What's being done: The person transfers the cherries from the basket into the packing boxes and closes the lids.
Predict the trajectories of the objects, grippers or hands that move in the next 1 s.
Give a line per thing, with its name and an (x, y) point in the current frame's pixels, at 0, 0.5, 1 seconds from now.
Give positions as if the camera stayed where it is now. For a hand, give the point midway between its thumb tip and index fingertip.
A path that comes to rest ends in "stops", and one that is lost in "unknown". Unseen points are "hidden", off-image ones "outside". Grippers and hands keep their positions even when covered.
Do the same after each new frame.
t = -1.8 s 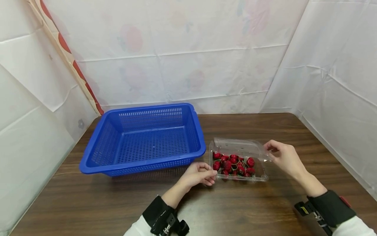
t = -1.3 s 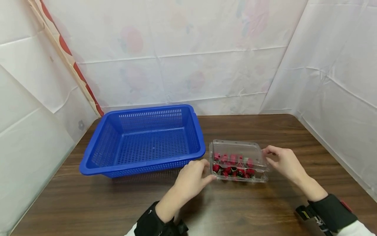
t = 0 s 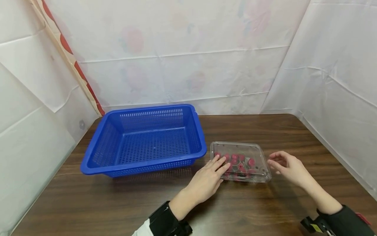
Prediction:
right hand: (265, 161) (266, 170) unknown

